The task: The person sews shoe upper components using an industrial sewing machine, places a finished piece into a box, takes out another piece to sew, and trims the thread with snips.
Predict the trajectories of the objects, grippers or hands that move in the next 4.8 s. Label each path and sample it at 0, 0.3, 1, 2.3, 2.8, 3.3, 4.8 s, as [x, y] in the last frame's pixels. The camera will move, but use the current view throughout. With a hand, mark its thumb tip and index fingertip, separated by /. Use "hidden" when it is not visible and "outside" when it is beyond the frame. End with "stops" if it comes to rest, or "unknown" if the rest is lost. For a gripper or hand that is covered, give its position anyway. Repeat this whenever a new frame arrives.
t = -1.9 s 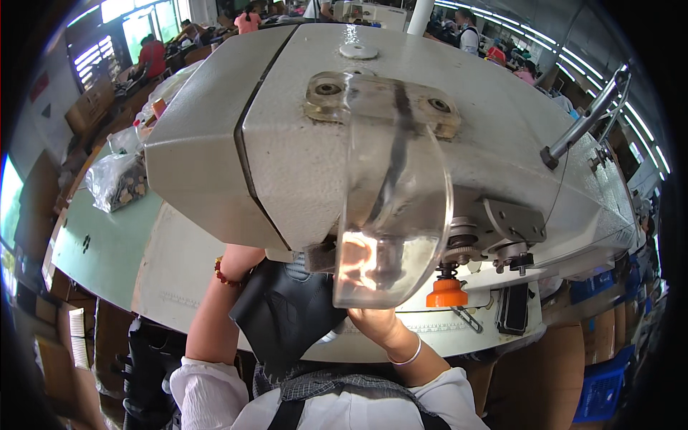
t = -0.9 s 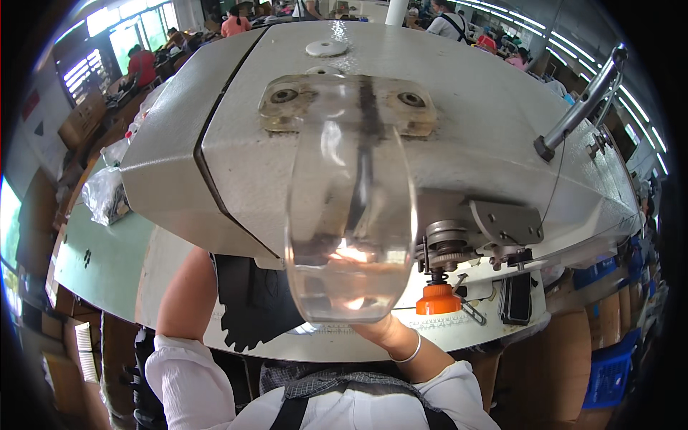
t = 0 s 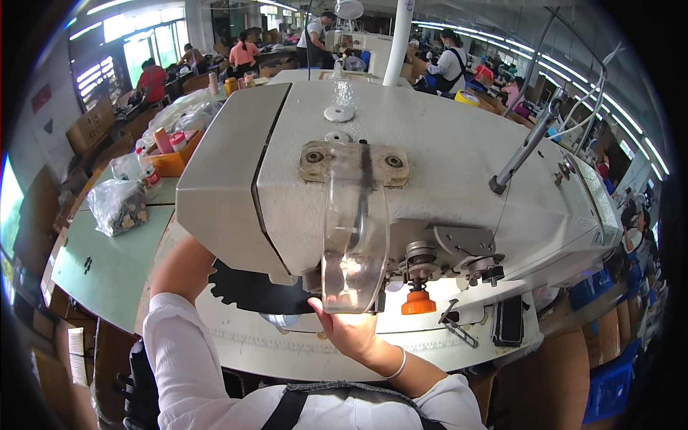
black boot upper: [258, 290] [254, 289] hidden [253, 301] [253, 299] [253, 297] [244, 293]
left hand: [262, 217]/[268, 206] [251, 216]/[259, 206] [223, 228]/[232, 217] [291, 342]/[301, 347] [283, 348]/[298, 337] [281, 343]/[297, 334] [333, 346]/[333, 305]
right hand: [311, 302]/[323, 288] [305, 299]/[319, 291] [304, 304]/[314, 303] [312, 302]/[318, 314] [333, 327]/[329, 337] [321, 313]/[318, 308] [317, 353]/[315, 345]

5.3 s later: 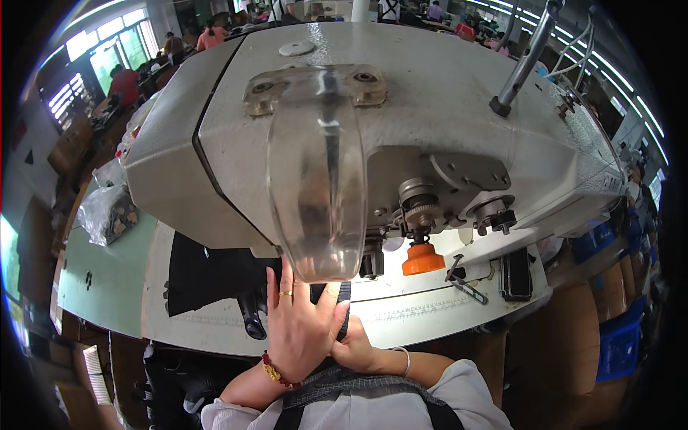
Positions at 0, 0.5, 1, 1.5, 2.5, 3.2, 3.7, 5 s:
black boot upper: [226, 274] [225, 271] [223, 269] [221, 268] [226, 259] [255, 298] [502, 352] hidden
left hand: [341, 307]/[334, 274] [338, 291]/[325, 267] [338, 300]/[328, 276] [337, 294]/[328, 271] [338, 282]/[329, 256] [256, 372]/[257, 335] [152, 334]/[148, 316] outside
right hand: [319, 334]/[317, 334] [316, 322]/[315, 323] [317, 326]/[316, 329] [318, 321]/[316, 325] [322, 308]/[316, 310] [297, 338]/[295, 323] [537, 396]/[541, 374] [335, 343]/[326, 340]

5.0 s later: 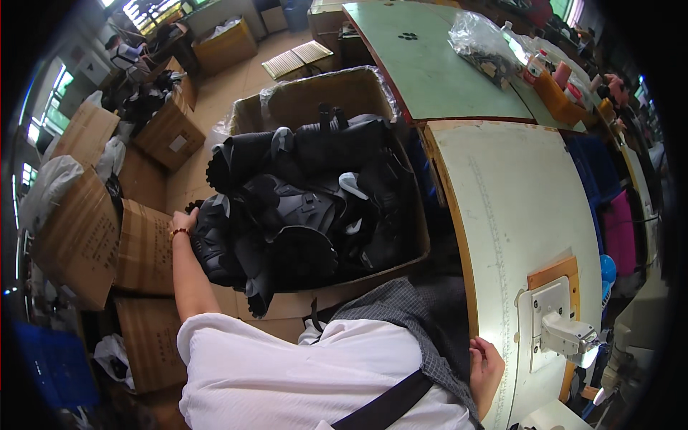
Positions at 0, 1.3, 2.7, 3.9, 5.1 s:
black boot upper: [218, 239] [535, 229] [559, 315] [559, 333] [557, 332]
left hand: [197, 209]/[178, 211] [495, 155]/[503, 164] [555, 290]/[582, 302] [548, 332]/[562, 331] [555, 314]/[571, 318]
right hand: [479, 350]/[479, 339] [526, 284]/[551, 269] [576, 347]/[580, 344] [567, 369]/[572, 363] [558, 365]/[564, 360]

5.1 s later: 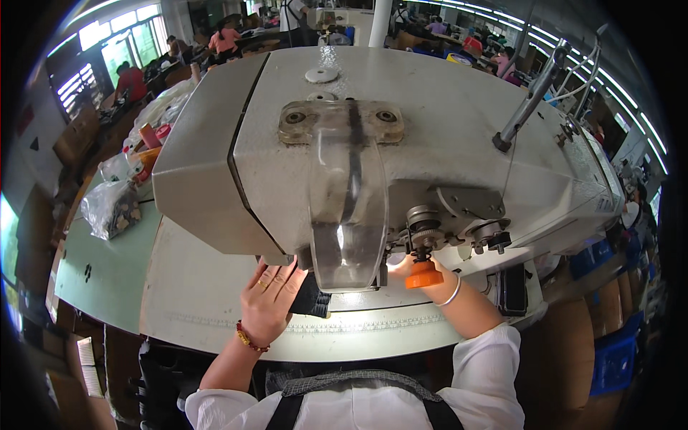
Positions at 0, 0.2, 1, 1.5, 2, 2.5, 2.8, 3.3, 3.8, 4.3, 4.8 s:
black boot upper: [306, 295] [317, 301] [311, 265] [309, 265] [307, 264] [304, 264] [283, 253] stops
scrap of black thread: hidden hidden hidden hidden hidden hidden [366, 337] [292, 312] [300, 325] hidden hidden
left hand: [292, 290]/[300, 269] [299, 294]/[301, 273] [300, 296]/[305, 288] [306, 278]/[302, 264] [308, 277]/[307, 274] [299, 285]/[304, 262] [304, 293]/[310, 293] [278, 313]/[284, 320] [304, 341]/[308, 339] [267, 324]/[276, 317] [274, 296]/[270, 284]
right hand: [370, 262]/[363, 258] [351, 293]/[341, 298] [345, 296]/[339, 291] [344, 279]/[338, 261] [346, 274]/[339, 270] [387, 338]/[387, 339] [389, 357]/[390, 362] [308, 301]/[299, 300] [302, 314]/[291, 314] [441, 410]/[440, 407] [450, 420]/[449, 419]

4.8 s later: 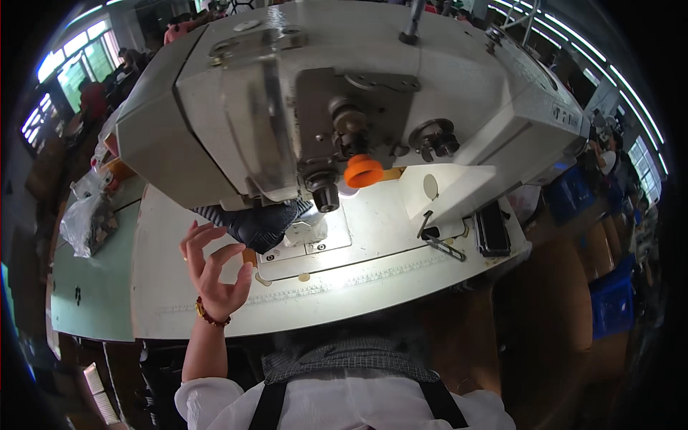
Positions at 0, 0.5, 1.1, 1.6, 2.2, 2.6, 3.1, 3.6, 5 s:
black boot upper: [256, 224] [268, 223] [270, 230] [268, 236] [204, 236] [195, 248] [194, 262] [191, 275] [275, 260]
left hand: [248, 262]/[241, 249] [276, 242]/[271, 213] [268, 240]/[274, 216] [262, 243]/[269, 225] [274, 244]/[270, 225] [288, 244]/[275, 215] [284, 249]/[277, 223] [281, 243]/[273, 222] [262, 215]/[277, 211]
right hand: [456, 376]/[456, 375] [434, 290]/[421, 285] [328, 228]/[326, 221] [320, 229]/[320, 230] [294, 272]/[285, 248] [274, 274]/[276, 266] [282, 280]/[282, 273] [282, 270]/[290, 266] [301, 247]/[289, 243]

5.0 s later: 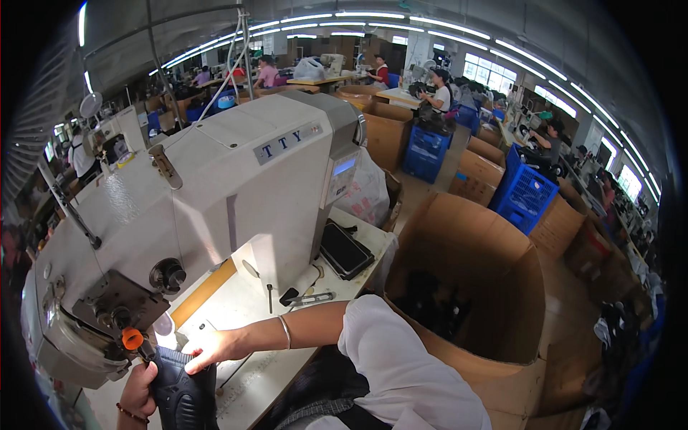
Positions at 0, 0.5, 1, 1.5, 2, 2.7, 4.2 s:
black boot upper: [185, 392] [179, 401] [184, 428] [199, 425] [208, 424] outside [127, 389]
left hand: [155, 364]/[165, 354] [156, 365]/[154, 351] [162, 366]/[165, 358] [167, 370]/[165, 357] [164, 366]/[158, 355] [151, 363]/[148, 348] [133, 402]/[126, 375]
right hand: [189, 375]/[184, 375] [189, 380]/[191, 376] [199, 385]/[202, 382] [204, 374]/[202, 367] [203, 362]/[195, 358] [197, 372]/[189, 364] [186, 379]/[181, 375]

